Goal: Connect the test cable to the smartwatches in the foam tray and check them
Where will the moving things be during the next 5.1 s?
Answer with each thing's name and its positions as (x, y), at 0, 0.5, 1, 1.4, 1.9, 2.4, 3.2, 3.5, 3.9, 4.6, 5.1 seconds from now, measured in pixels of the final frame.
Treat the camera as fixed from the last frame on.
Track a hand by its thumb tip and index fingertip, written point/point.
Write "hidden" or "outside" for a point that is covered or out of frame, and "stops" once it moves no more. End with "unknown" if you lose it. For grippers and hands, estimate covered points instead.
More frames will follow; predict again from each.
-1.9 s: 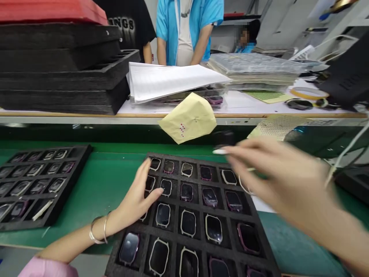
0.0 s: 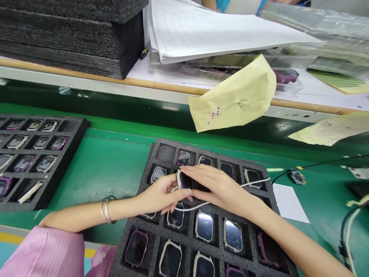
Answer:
white test cable with black dock: (183, 182) (183, 189) (183, 192) (184, 192) (184, 187) (184, 182) (183, 192) stops
silver smartwatch: (184, 180) (184, 186) (184, 189) (184, 190) (167, 153) (164, 155) stops
purple smartwatch: (183, 158) (183, 158) (183, 158) (183, 158) (184, 158) (185, 158) (184, 189) stops
left hand: (191, 192)/(189, 188) (191, 192)/(185, 195) (190, 195)/(186, 197) (191, 197)/(187, 195) (195, 215)/(188, 201) (196, 205)/(190, 192) (193, 199)/(186, 199) (191, 198)/(189, 196) (191, 197)/(187, 200) (192, 196)/(189, 194) (192, 196)/(189, 195)
right hand: (189, 192)/(180, 172) (190, 200)/(180, 179) (189, 205)/(181, 180) (187, 202)/(182, 183) (165, 159)/(166, 147) (184, 164)/(184, 155) (185, 200)/(178, 182) (184, 202)/(179, 181) (190, 207)/(180, 181) (183, 199)/(180, 182) (183, 203)/(179, 182)

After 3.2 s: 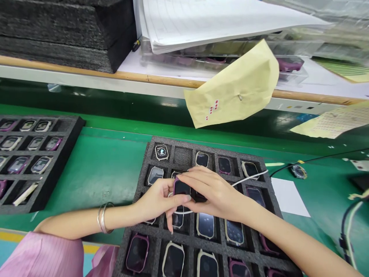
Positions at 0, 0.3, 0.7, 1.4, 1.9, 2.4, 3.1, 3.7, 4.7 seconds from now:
white test cable with black dock: (182, 190) (182, 190) (181, 191) (182, 190) (182, 190) (183, 186) (193, 188) (191, 195) (192, 200)
purple smartwatch: (182, 187) (182, 188) (181, 188) (182, 187) (182, 188) (180, 156) stops
silver smartwatch: (202, 160) (202, 160) (202, 160) (202, 160) (202, 160) (203, 170) (204, 186) (192, 193) (194, 198)
left hand: (191, 196)/(185, 196) (189, 196)/(187, 194) (189, 195)/(186, 198) (191, 194)/(187, 192) (190, 194)/(188, 193) (192, 206)/(188, 195) (206, 213)/(202, 198) (202, 202)/(194, 201) (202, 206)/(198, 202)
right hand: (184, 198)/(176, 180) (183, 200)/(177, 179) (188, 205)/(178, 179) (181, 196)/(178, 179) (181, 201)/(177, 179) (182, 163)/(179, 147) (205, 192)/(201, 174) (194, 201)/(188, 184) (194, 213)/(191, 186)

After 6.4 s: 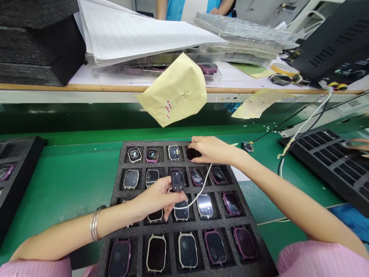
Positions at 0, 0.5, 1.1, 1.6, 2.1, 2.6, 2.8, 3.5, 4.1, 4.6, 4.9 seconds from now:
white test cable with black dock: (178, 180) (171, 188) (171, 185) (173, 191) (171, 188) (169, 186) (172, 192) stops
purple smartwatch: (193, 153) (176, 185) (171, 182) (173, 188) (172, 189) (170, 184) (173, 190) stops
left hand: (186, 195)/(183, 192) (186, 205)/(180, 190) (179, 184)/(177, 189) (180, 194)/(180, 194) unknown
right hand: (193, 159)/(191, 152) (178, 195)/(174, 179) (173, 193)/(167, 175) (177, 205)/(168, 177) (179, 192)/(167, 178) (176, 183)/(165, 172) (180, 195)/(166, 179) (171, 195)/(166, 175) (172, 200)/(168, 177) stops

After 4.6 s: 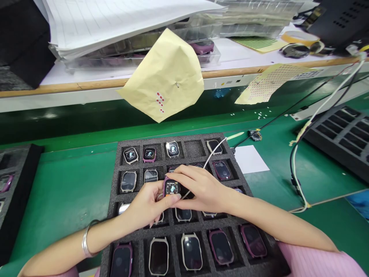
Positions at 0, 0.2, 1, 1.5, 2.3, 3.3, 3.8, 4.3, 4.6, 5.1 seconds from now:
white test cable with black dock: (172, 191) (172, 190) (211, 198) (201, 183) (196, 189) (201, 193) (203, 199) (202, 193) (203, 194) (200, 197)
purple smartwatch: (172, 189) (172, 187) (196, 149) stops
silver smartwatch: (214, 146) (214, 146) (217, 148) (221, 148) (198, 187) (201, 191) (202, 196) (216, 147) stops
purple smartwatch: (221, 170) (221, 170) (221, 170) (221, 170) (221, 170) (221, 170) (221, 170) (221, 170) (222, 171) (208, 199)
left hand: (182, 193)/(173, 197) (183, 195)/(174, 196) (225, 215)/(218, 214) (218, 207)/(212, 194) (211, 195)/(200, 197) (214, 199)/(209, 210) (217, 206)/(206, 209) (217, 207)/(208, 203) (217, 211)/(209, 206) (214, 226)/(208, 205)
right hand: (171, 201)/(166, 177) (172, 202)/(166, 179) (220, 153)/(209, 144) (220, 160)/(215, 146) (201, 197)/(190, 179) (247, 183)/(248, 185) (205, 220)/(202, 180) (220, 154)/(215, 141) (230, 180)/(218, 166) (215, 207)/(207, 186)

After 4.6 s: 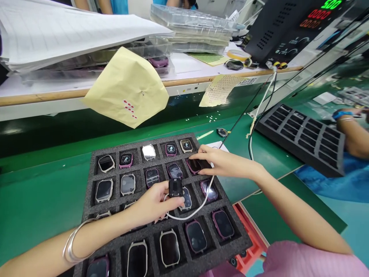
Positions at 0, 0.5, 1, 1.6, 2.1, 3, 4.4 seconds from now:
white test cable with black dock: (175, 187) (173, 190) (169, 186) (172, 190) (169, 184) (155, 190) (152, 198)
purple smartwatch: (194, 165) (180, 190) (170, 183) (173, 188) (179, 179) hidden (194, 163)
purple smartwatch: (174, 171) (174, 171) (174, 171) (174, 171) (174, 170) (173, 169) (150, 195)
left hand: (186, 199)/(182, 196) (184, 213)/(181, 196) (182, 189)/(175, 193) (182, 195)/(172, 202) (186, 199)/(182, 193) (164, 208)/(164, 205) (160, 201)/(151, 208)
right hand: (200, 172)/(189, 161) (185, 196)/(177, 178) (176, 190)/(164, 176) (177, 194)/(166, 177) (181, 185)/(175, 166) (179, 175)/(169, 164) (153, 206)/(145, 188)

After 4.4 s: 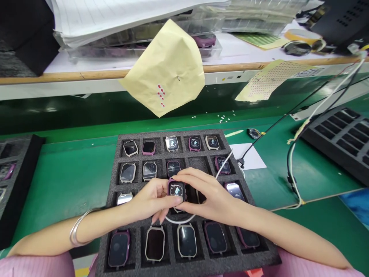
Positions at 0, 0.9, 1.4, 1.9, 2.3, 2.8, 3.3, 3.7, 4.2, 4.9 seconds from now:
white test cable with black dock: (176, 192) (182, 192) (168, 189) (164, 185) (160, 190) (160, 191) (160, 191) (160, 195) (159, 204) (161, 186)
purple smartwatch: (176, 190) (184, 190) (200, 164) (195, 164) (190, 165) (190, 165) (190, 165) (190, 165) (190, 165) hidden
purple smartwatch: (174, 168) (174, 168) (174, 168) (173, 167) (164, 190) (160, 189) (159, 189) (159, 193) (157, 202) (172, 175)
left hand: (185, 198)/(174, 202) (189, 208)/(183, 200) (175, 207)/(178, 197) (172, 201)/(172, 193) (171, 209)/(170, 191) (169, 196)/(164, 196) (168, 196)/(160, 203) (167, 203)/(165, 209) (162, 212)/(167, 214) (172, 203)/(170, 195)
right hand: (177, 201)/(171, 181) (185, 196)/(179, 176) (190, 174)/(185, 163) (177, 174)/(178, 164) (170, 195)/(162, 183) (164, 193)/(157, 181) (163, 199)/(155, 180) (164, 206)/(154, 183) (165, 211)/(153, 190) (168, 186)/(166, 169)

